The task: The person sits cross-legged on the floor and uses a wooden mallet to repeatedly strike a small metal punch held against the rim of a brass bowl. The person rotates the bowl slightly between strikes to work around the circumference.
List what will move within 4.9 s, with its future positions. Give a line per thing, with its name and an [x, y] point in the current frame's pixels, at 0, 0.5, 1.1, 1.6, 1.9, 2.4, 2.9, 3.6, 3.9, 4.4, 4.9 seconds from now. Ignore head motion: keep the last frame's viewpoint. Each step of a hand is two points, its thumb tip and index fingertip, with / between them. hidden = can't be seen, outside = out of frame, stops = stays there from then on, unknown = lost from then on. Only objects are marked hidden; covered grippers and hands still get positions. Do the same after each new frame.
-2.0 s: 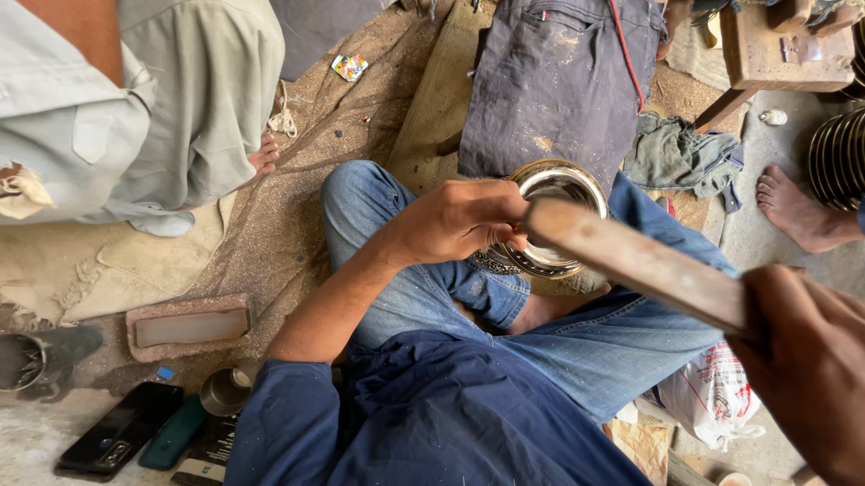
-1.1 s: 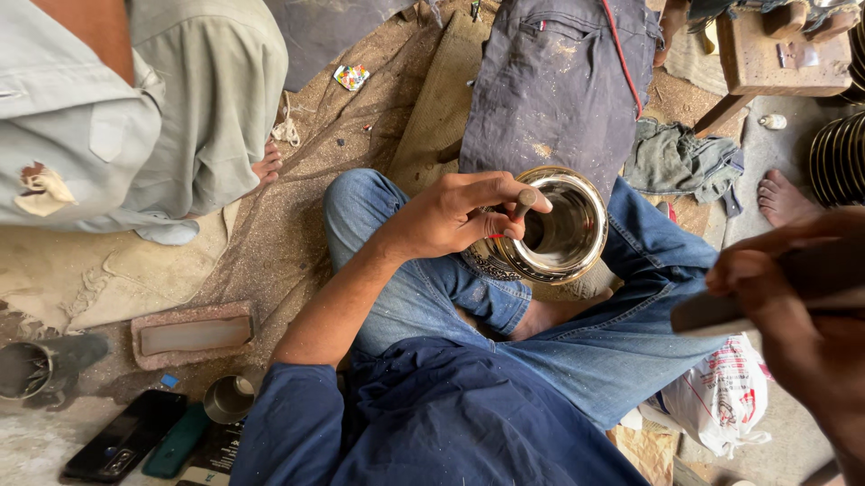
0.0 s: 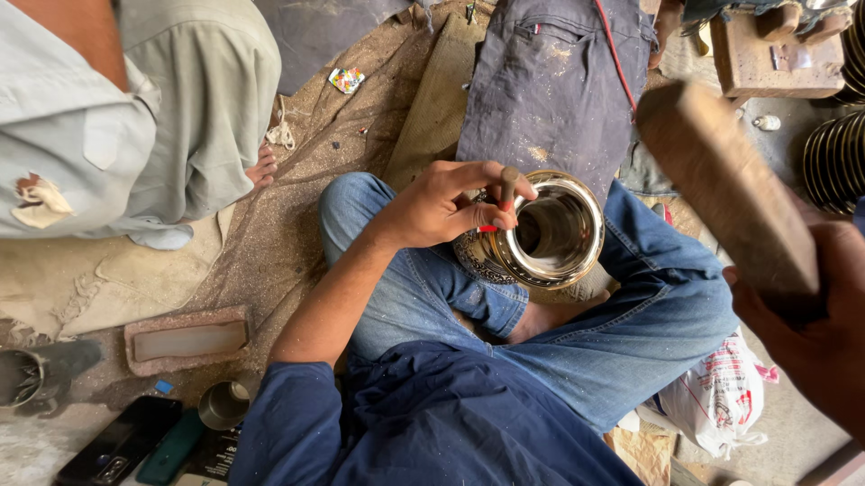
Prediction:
wooden mallet: [733, 200] [685, 174] [693, 223] [750, 263] [759, 330] [771, 291] [762, 246] [693, 299] [770, 324] [687, 263] [713, 287]
small metal punch with red band: [506, 196] [517, 196] [521, 206] [483, 166] [600, 212] [601, 201] [607, 226] [605, 241] [611, 243] [619, 229] [622, 233]
engraved brass bowl: [546, 229] [546, 229] [546, 229] [546, 229] [548, 226] [556, 220] [581, 212] stops
left hand: [506, 225]/[527, 172] [520, 224]/[541, 191] [522, 241]/[549, 206] [504, 190]/[497, 181] [603, 247]/[621, 212] [611, 225]/[613, 197] [620, 235]/[618, 212] [607, 248]/[626, 223] [605, 251]/[630, 226] [616, 242]/[644, 212] [616, 251]/[638, 218]
right hand: [730, 274]/[769, 244] [724, 262]/[752, 233] [755, 292]/[773, 272] [750, 329]/[778, 306] [670, 347]/[690, 337] [688, 317]/[700, 304] [738, 299]/[787, 270] [710, 337]/[755, 299] [715, 331]/[747, 308] [709, 331]/[746, 290] [710, 331]/[747, 304]

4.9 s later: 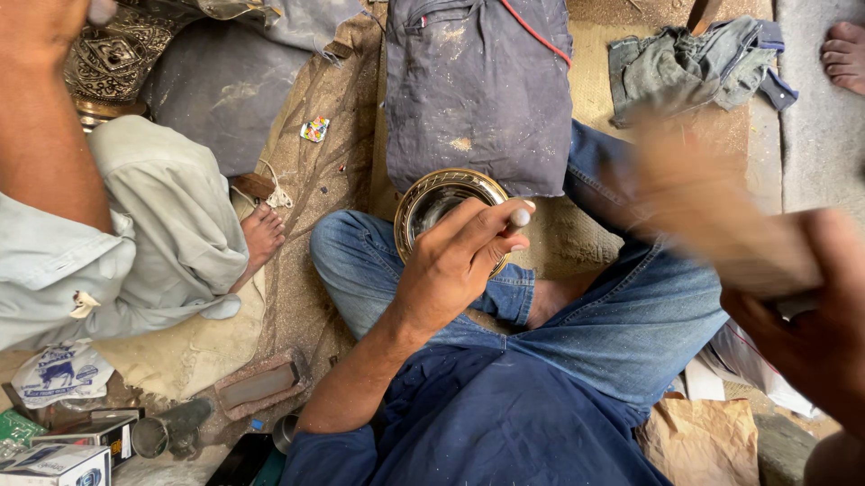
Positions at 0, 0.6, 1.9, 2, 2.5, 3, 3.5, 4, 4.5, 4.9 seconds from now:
wooden mallet: [716, 223] [685, 203] [677, 128] [642, 162] [636, 164] [640, 201] [635, 246] [663, 232] [642, 244] [640, 239]
small metal punch with red band: [515, 223] [519, 220] [504, 204] [503, 201] [495, 194] [507, 220] [510, 224] [522, 225] stops
left hand: [522, 242]/[522, 204] [522, 243]/[525, 205] [518, 233]/[518, 187] [516, 231]/[516, 183] [510, 221]/[511, 180] [513, 246]/[511, 204] [516, 248]/[514, 205] [513, 249]/[524, 204] stops
right hand: [728, 279]/[769, 232] [722, 273]/[742, 229] [709, 224]/[740, 186] [690, 224]/[713, 173] [708, 218]/[723, 175] [698, 262]/[718, 212] [707, 305]/[723, 263] [702, 296]/[723, 245] [707, 304]/[727, 271] [705, 295]/[719, 261]

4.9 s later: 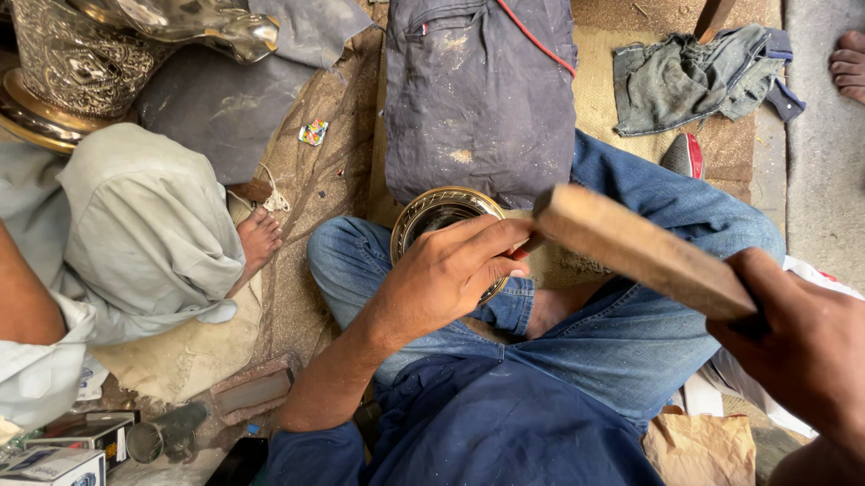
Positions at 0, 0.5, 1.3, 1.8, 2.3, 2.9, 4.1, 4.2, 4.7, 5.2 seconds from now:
wooden mallet: [646, 254] [773, 168] [701, 205] [701, 278] [641, 276] [646, 275] [696, 223] [633, 232] [682, 238] [682, 289]
small metal punch with red band: [527, 244] [523, 224] [515, 265] [517, 265] [524, 265] [529, 262] [532, 241] [526, 248] [518, 269] [523, 279]
left hand: [523, 267]/[534, 227] [522, 257]/[523, 208] [511, 288]/[517, 254] [515, 286]/[518, 250] [520, 290]/[529, 244] [516, 285]/[532, 246] [521, 272]/[528, 227] [520, 271]/[527, 228] [513, 295]/[521, 258] [517, 300]/[527, 260]
right hand: [710, 313]/[726, 279] [721, 258]/[753, 245] [701, 283]/[739, 251] [698, 327]/[735, 274] [707, 322]/[731, 285] [704, 328]/[723, 288] [694, 280]/[739, 242] [692, 298]/[721, 266] [705, 299]/[742, 265] [697, 355]/[735, 308]

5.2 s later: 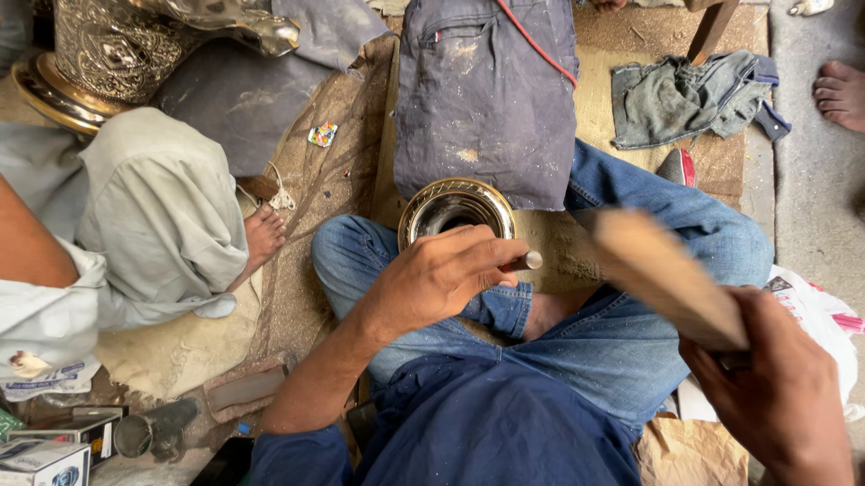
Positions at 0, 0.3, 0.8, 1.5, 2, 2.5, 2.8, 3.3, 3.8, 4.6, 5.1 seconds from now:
wooden mallet: [672, 283] [633, 301] [681, 292] [643, 294] [757, 243] [760, 230] [676, 254] [639, 297] [691, 311] [652, 308] [681, 305]
small metal punch with red band: [522, 262] [524, 264] [528, 264] [532, 264] [532, 244] [506, 247] [523, 269] [524, 272] [535, 280] [534, 277] [543, 278]
left hand: [514, 283]/[526, 243] [513, 289]/[529, 245] [508, 286]/[532, 248] [510, 284]/[542, 243] [514, 267]/[533, 231] [507, 273]/[518, 235] [508, 285]/[525, 252] [508, 289]/[530, 255] [510, 294]/[538, 263] [512, 295]/[542, 263] [513, 295]/[546, 264]
right hand: [685, 347]/[722, 301] [691, 347]/[713, 318] [687, 345]/[727, 305] [684, 351]/[704, 309] [677, 322]/[694, 307] [686, 308]/[712, 285] [684, 324]/[719, 298] [680, 357]/[705, 310] [682, 365]/[721, 326] [681, 367]/[707, 324] [685, 357]/[723, 319]

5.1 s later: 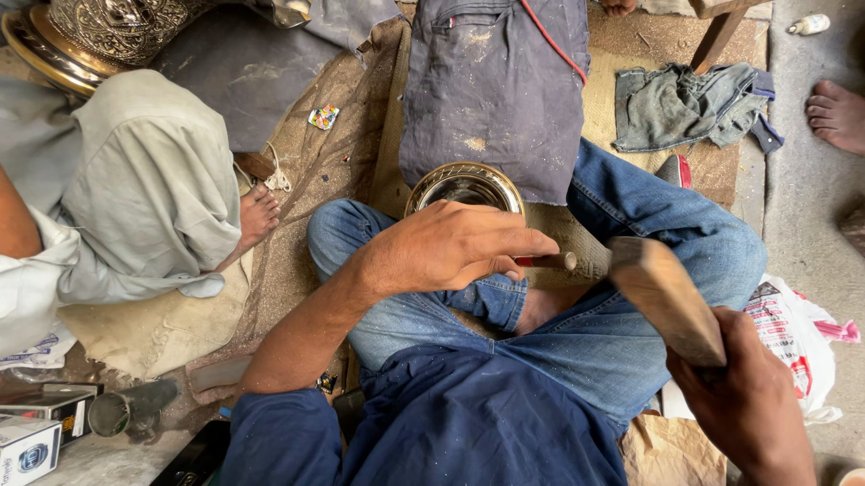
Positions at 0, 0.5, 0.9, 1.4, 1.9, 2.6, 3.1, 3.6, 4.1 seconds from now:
wooden mallet: [668, 302] [679, 269] [688, 263] [775, 343] [640, 309] [680, 305] [643, 306] [688, 305] [746, 345]
small metal punch with red band: [547, 261] [545, 231] [528, 235] [527, 257] [526, 264] [536, 264] [534, 261] [541, 262] [541, 232]
left hand: [516, 278]/[552, 247] [517, 253]/[547, 214] [510, 258]/[533, 216] [511, 278]/[533, 241] [505, 282]/[539, 249] [508, 275]/[541, 251] [507, 275]/[546, 251] [510, 276]/[549, 247] [516, 258]/[542, 220]
right hand: [669, 352]/[707, 317] [662, 331]/[702, 308] [675, 323]/[711, 300] [677, 346]/[713, 313] [664, 352]/[687, 316] [660, 345]/[699, 311] [671, 346]/[694, 322] [665, 343]/[704, 316] [741, 329]/[784, 310]

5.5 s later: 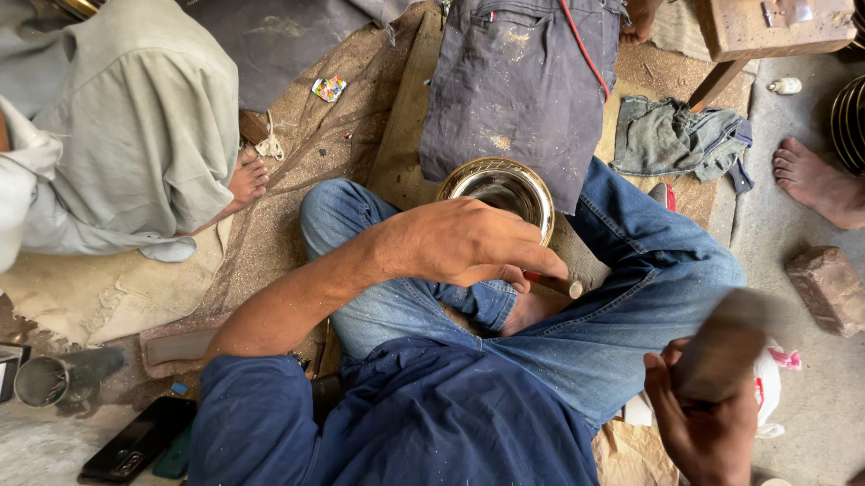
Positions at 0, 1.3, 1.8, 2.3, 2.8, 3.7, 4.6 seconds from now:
wooden mallet: [723, 348] [656, 329] [754, 310] [731, 315] [678, 307] [651, 340] [695, 360]
small metal punch with red band: [556, 283] [557, 284] [568, 262] [566, 258] [535, 281] [540, 286] [547, 292]
left hand: [525, 296]/[565, 273] [521, 293]/[570, 276] [536, 281]/[584, 254] [534, 282]/[578, 253] [505, 298]/[548, 277] [508, 293]/[556, 283] [508, 293]/[558, 284]
right hand: [646, 361]/[673, 347] [662, 368]/[695, 342] [693, 346]/[737, 344] [651, 335]/[673, 329] [656, 341]/[692, 339] [654, 371]/[683, 354] [663, 379]/[708, 339]

